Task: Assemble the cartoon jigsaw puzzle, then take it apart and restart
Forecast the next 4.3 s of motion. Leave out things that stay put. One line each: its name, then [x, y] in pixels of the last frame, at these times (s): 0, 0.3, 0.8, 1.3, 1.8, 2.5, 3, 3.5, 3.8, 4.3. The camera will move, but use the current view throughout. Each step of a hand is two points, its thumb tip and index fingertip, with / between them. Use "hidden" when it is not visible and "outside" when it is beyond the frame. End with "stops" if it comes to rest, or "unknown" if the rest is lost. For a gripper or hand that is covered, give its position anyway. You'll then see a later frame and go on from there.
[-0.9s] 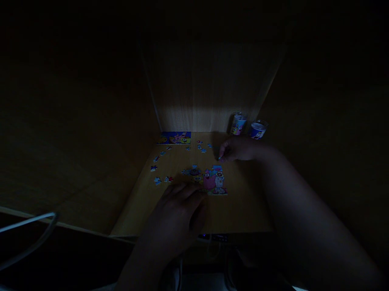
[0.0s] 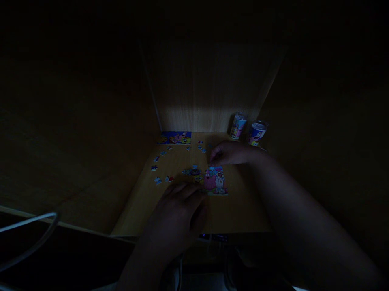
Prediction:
light blue jigsaw piece: [211, 168] [212, 169] [205, 170] [204, 166] [206, 163] [203, 169] [219, 161] stops
right hand: [212, 167]/[211, 167] [211, 167]/[211, 166] [206, 170]/[205, 169] [205, 165]/[205, 163] [206, 163]/[205, 161] [205, 169]/[202, 166] [219, 160]/[218, 159] [222, 150]/[219, 151] [220, 149]/[218, 151] [216, 157]/[215, 156]

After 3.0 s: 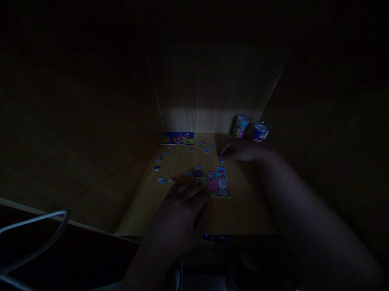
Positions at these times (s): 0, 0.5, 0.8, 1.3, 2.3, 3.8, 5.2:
blue and pink jigsaw piece: hidden [219, 156] [219, 156] [218, 155] [208, 171] [209, 173] [210, 175]
right hand: [222, 161]/[222, 160] [225, 151]/[222, 152] [223, 150]/[221, 152] [219, 158]/[218, 157] [208, 171]/[207, 170] [206, 174]/[208, 173] [224, 161]/[222, 160]

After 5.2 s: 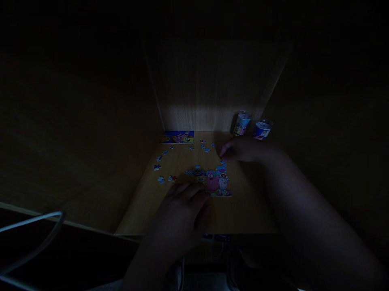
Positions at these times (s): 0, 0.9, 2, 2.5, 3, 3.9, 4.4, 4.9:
light blue jigsaw piece: [222, 162] [206, 169] stops
sky blue jigsaw piece: [207, 150] [207, 150] [207, 150] [208, 153] [206, 155] [198, 164] [188, 170] [195, 166]
right hand: [225, 159]/[222, 159] [208, 169]/[207, 166] [216, 144]/[214, 145] [211, 153]/[210, 154] [208, 157]/[207, 157] [199, 163]/[198, 163] [190, 168]/[189, 168] [195, 165]/[195, 165]

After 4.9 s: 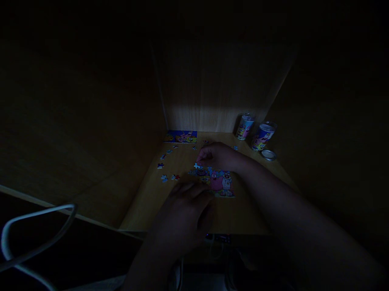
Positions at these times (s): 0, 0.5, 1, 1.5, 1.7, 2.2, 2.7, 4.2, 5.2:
blue patterned jigsaw piece: [216, 146] [216, 146] [216, 146] [216, 146] [216, 146] [216, 146] [217, 146] [209, 154] [199, 177]
left hand: [211, 206]/[217, 203] [211, 206]/[217, 202] [211, 206]/[218, 202] [211, 205]/[217, 202] [211, 205]/[218, 202] [211, 205]/[217, 202] [211, 205]/[217, 202] [209, 204]/[216, 198] [190, 184]/[192, 182]
right hand: [198, 165]/[198, 165] [199, 166]/[198, 165] [197, 163]/[197, 164] [198, 168]/[198, 168] [198, 168]/[199, 168] [220, 142]/[217, 144] [221, 147]/[214, 145] [212, 156]/[211, 155] [199, 175]/[199, 173]

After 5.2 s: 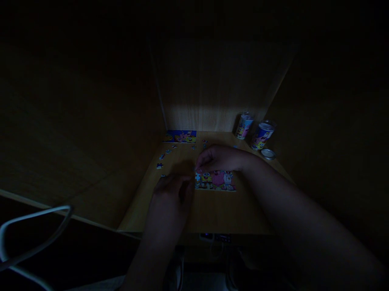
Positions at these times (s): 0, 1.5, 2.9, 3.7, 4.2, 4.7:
blue patterned jigsaw piece: [198, 177] [197, 167] [202, 163] [200, 171] [199, 172] [203, 167]
left hand: [189, 184]/[191, 182] [178, 201]/[195, 179] [187, 183]/[186, 183] [188, 183]/[191, 182] [195, 190]/[201, 187] [195, 190]/[200, 189]
right hand: [198, 175]/[198, 173] [196, 170]/[206, 172] [200, 168]/[206, 170] [200, 169]/[203, 170] [198, 168]/[206, 171] [202, 164]/[208, 167]

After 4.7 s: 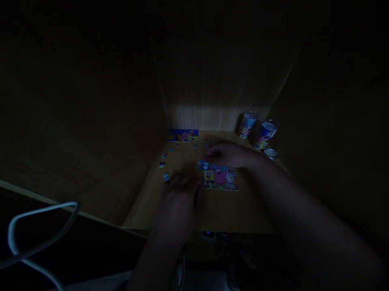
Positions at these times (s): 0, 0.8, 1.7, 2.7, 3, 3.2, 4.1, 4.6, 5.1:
blue patterned jigsaw piece: [205, 166] [200, 168] [196, 166] [194, 174] [196, 171] [202, 174] [206, 151] [217, 149] [225, 147]
left hand: [198, 189]/[203, 187] [199, 189]/[204, 180] [198, 186]/[196, 171] [192, 181]/[193, 181] [193, 182]/[196, 181] [194, 186]/[198, 186] [196, 187]/[201, 186] [202, 190]/[206, 184] [203, 190]/[207, 185]
right hand: [205, 163]/[210, 166] [199, 166]/[205, 168] [200, 170]/[202, 172] [198, 175]/[201, 176] [197, 169]/[198, 169] [201, 172]/[204, 172] [202, 151]/[212, 156] [224, 134]/[227, 140] [231, 143]/[230, 143]

